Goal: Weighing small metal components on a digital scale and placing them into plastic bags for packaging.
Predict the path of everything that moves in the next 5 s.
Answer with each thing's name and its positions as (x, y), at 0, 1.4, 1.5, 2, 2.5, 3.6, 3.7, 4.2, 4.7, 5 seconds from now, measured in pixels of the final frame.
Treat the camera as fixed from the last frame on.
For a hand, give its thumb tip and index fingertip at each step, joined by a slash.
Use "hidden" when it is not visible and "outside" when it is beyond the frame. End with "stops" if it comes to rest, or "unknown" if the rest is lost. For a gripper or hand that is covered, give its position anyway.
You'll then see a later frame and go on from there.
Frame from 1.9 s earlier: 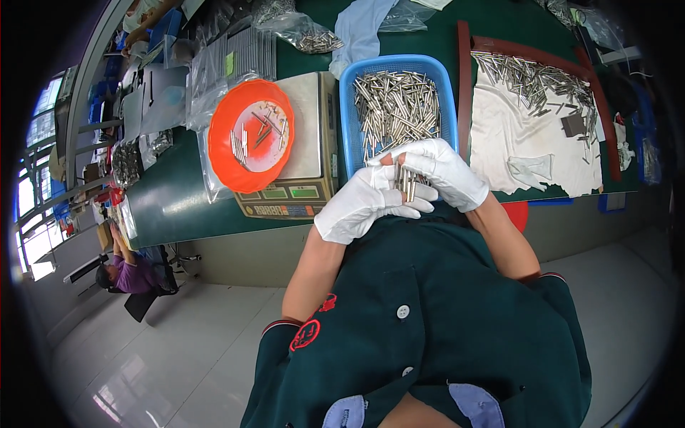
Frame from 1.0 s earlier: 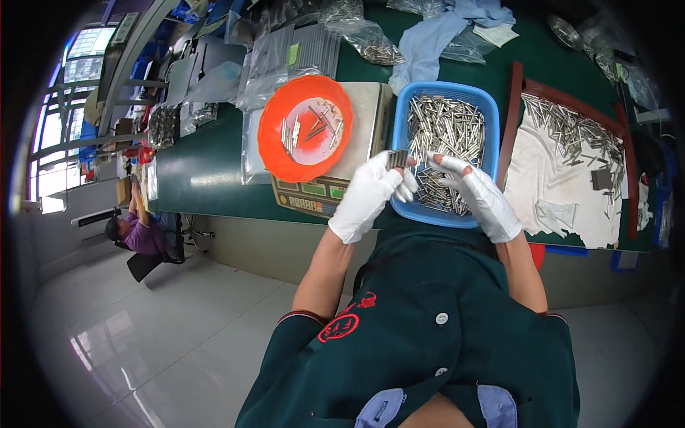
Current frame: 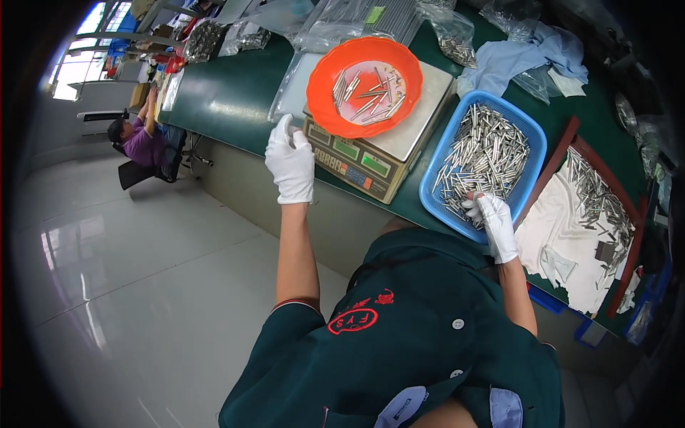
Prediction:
left hand: (296, 132)/(289, 118) (322, 181)/(324, 157) (323, 182)/(324, 157) (333, 199)/(336, 170) (334, 202)/(336, 172) (344, 207)/(347, 177) (344, 206)/(342, 174) (394, 203)/(403, 181) (450, 196)/(455, 180) (470, 183)/(472, 180)
right hand: (479, 196)/(467, 197) (490, 200)/(491, 200) (489, 199)/(490, 199) (488, 199)/(488, 198) (486, 199)/(487, 196) (484, 199)/(485, 197) (483, 199)/(485, 195) (467, 201)/(470, 189) (480, 185)/(479, 179) (478, 186)/(477, 182)

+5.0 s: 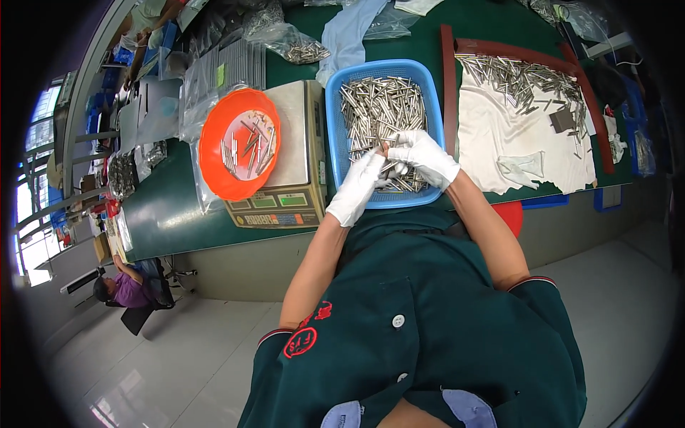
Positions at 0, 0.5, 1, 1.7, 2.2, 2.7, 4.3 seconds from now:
small bunch of metal pins: (382, 150) (382, 157) (389, 164) (382, 158) (374, 156) (376, 160) (383, 190)
left hand: (374, 158)/(379, 152) (384, 168)/(389, 169) (386, 174)/(391, 184) (377, 163)/(386, 173) (372, 164)/(383, 171) (374, 170)/(384, 179) (379, 200)/(393, 200)
right hand: (384, 155)/(382, 152) (380, 152)/(376, 151) (406, 126)/(399, 130) (390, 154)/(388, 158) (395, 146)/(394, 150) (404, 151)/(398, 147) (393, 182)/(378, 174)

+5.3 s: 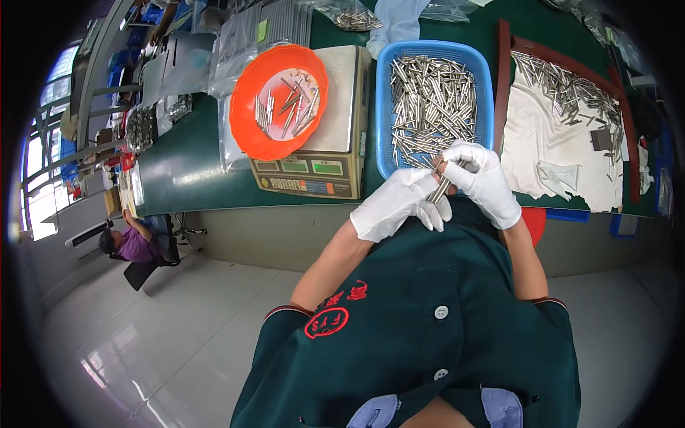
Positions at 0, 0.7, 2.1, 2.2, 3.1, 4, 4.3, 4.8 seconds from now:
small bunch of metal pins: (440, 185) (313, 104) (289, 103) (289, 103) (289, 103) (289, 103) hidden hidden
small bunch of metal pins: hidden hidden hidden hidden (438, 153) (333, 106) (266, 108) (273, 111)
left hand: (435, 175)/(446, 195) (309, 121)/(314, 120) (424, 126)/(414, 125) (422, 125)/(415, 126) (425, 156)/(431, 163) (328, 119)/(331, 115) (272, 123)/(269, 117) (223, 141)/(218, 136)
right hand: (438, 166)/(433, 169) (463, 137)/(445, 135) (449, 146)/(444, 137) (451, 146)/(444, 137) (445, 152)/(438, 138) (464, 143)/(469, 121) (469, 140)/(470, 124) (473, 140)/(474, 126)

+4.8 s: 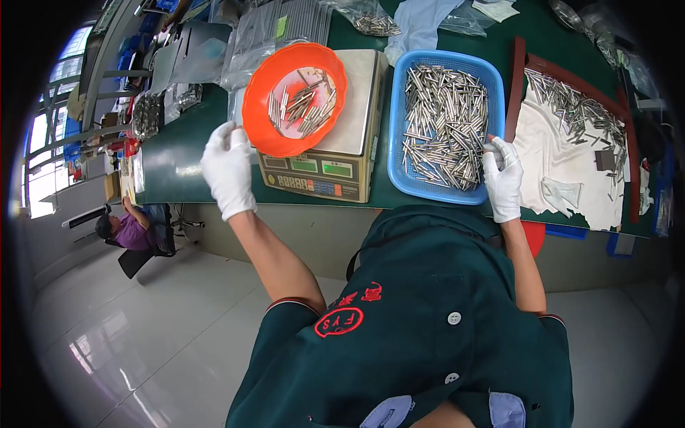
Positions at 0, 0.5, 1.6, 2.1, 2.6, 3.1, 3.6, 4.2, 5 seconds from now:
blue plastic basket: (446, 127) (446, 127) (458, 125) (477, 141) (381, 92) (349, 80) (336, 72) (322, 65) (318, 54)
large pile of metal pins: (445, 126) (445, 126) (453, 128) (468, 140) (363, 101) (324, 90) (312, 90) (300, 89) (287, 93)
left hand: (238, 130)/(233, 126) (233, 173)/(233, 168) (410, 130)/(405, 132) (407, 150)/(416, 174) (309, 139)/(335, 141) (297, 133)/(326, 131) (302, 132)/(328, 130) (310, 128)/(331, 135) (315, 123)/(338, 131)
right hand: (485, 153)/(487, 140) (497, 143)/(510, 129) (500, 115)/(496, 97) (544, 108)/(541, 77) (432, 12)/outside outside outside (292, 1)/outside outside

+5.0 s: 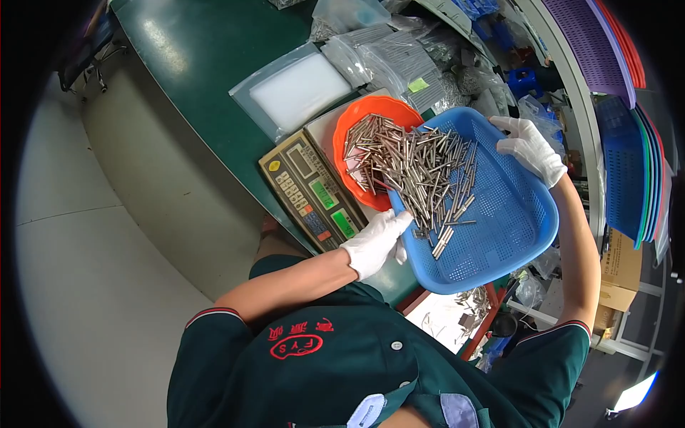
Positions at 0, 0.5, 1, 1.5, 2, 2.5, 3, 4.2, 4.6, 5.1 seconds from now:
blue plastic basket: (471, 200) (475, 199) (487, 196) (496, 196) (495, 193) (491, 189) (497, 188) (511, 215) (498, 262) (444, 287)
large pile of metal pins: (417, 171) (409, 162) (401, 158) (392, 157) (388, 155) stops
left hand: (406, 209)/(410, 229) (411, 210)/(414, 229) (422, 210)/(424, 227) (433, 219)/(435, 239) (427, 215)/(433, 234) (431, 215)/(438, 238) (439, 216)/(445, 237) (450, 235)/(456, 253) (439, 277)/(434, 286) (407, 293)/(401, 293)
right hand: (499, 150)/(486, 122) (502, 145)/(488, 118) (508, 134)/(492, 105) (510, 129)/(494, 100) (504, 113)/(486, 89) (495, 107)/(484, 104) (501, 111)/(487, 92) (541, 148)/(530, 123) (543, 236)/(544, 208) (482, 287)/(489, 273)

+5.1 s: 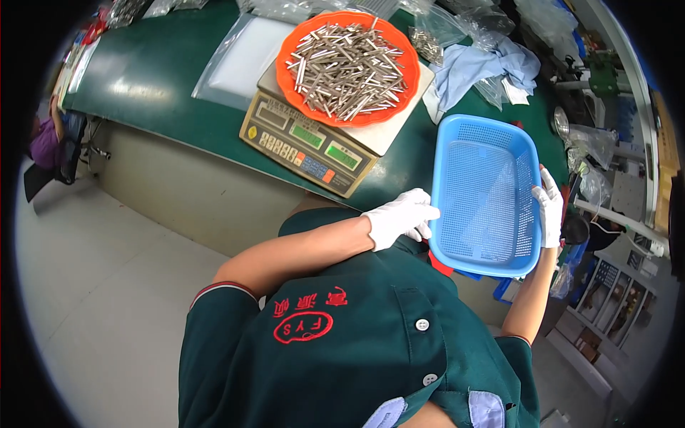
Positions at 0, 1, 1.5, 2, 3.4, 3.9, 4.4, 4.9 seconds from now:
blue plastic basket: (486, 196) (448, 172) (450, 176) (457, 169) stops
white paper slip: hidden hidden (547, 243) (547, 243) (556, 230) (542, 210) stops
left hand: (435, 213)/(431, 215) (407, 202)/(397, 177) (396, 205)/(405, 188) (442, 200)/(449, 186) (484, 211)/(491, 208) stops
right hand: (532, 188)/(537, 169) (479, 187)/(490, 176) (474, 209)/(485, 204) (503, 284)/(510, 286) (556, 244)/(559, 245) (526, 237)/(534, 235) (505, 261)/(505, 268) (507, 259)/(503, 267)

